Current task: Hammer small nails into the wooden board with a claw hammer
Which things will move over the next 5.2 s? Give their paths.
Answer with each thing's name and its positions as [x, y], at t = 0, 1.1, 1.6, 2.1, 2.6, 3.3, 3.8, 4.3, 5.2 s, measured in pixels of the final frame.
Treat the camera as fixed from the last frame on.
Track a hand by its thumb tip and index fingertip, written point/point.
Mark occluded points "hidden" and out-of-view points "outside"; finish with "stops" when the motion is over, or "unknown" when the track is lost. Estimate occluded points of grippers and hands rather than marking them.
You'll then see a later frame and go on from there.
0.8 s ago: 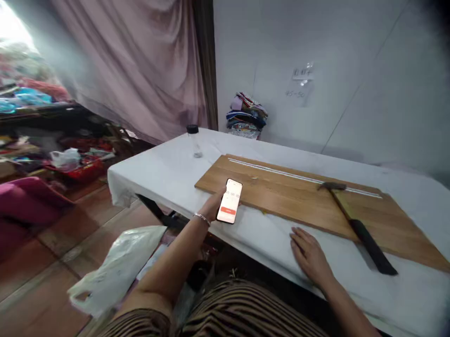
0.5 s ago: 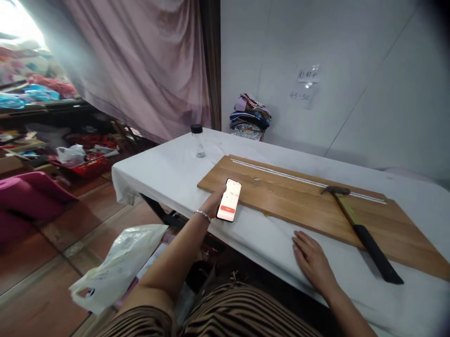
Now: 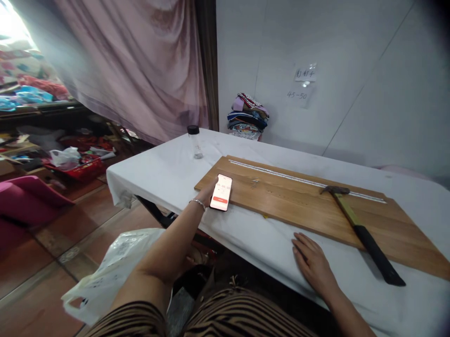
smartphone: [221, 192] hidden hidden [192, 175] stops

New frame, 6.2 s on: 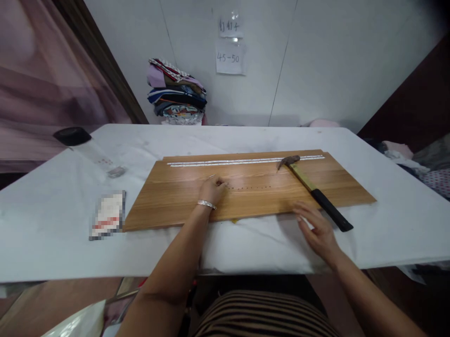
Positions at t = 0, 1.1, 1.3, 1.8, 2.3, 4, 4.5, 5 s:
claw hammer with yellow and black handle: [314, 192] [306, 196] [305, 202] [278, 212] [261, 220] stops
right hand: [299, 219]/[291, 211] [298, 192]/[298, 187] [295, 196]/[297, 192] [271, 208]/[266, 201] [250, 219]/[255, 220] [248, 220]/[251, 220] stops

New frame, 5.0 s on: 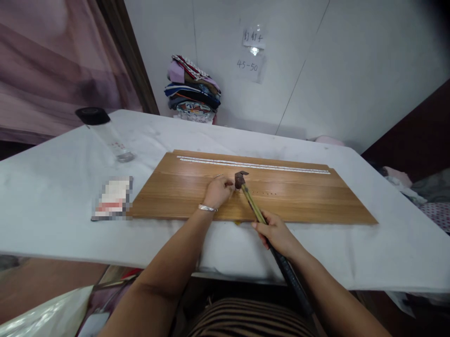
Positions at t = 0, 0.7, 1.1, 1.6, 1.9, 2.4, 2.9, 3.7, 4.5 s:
claw hammer with yellow and black handle: [264, 227] [264, 226] [264, 226] [263, 226] [264, 225] [263, 225] [263, 224] [261, 217] [208, 220]
right hand: [252, 223]/[255, 224] [252, 224]/[253, 223] [251, 223]/[253, 223] [251, 223]/[253, 222] [251, 222]/[253, 222] [251, 222]/[254, 222] [251, 221]/[253, 221] [250, 212]/[252, 214] [289, 185]/[288, 179]

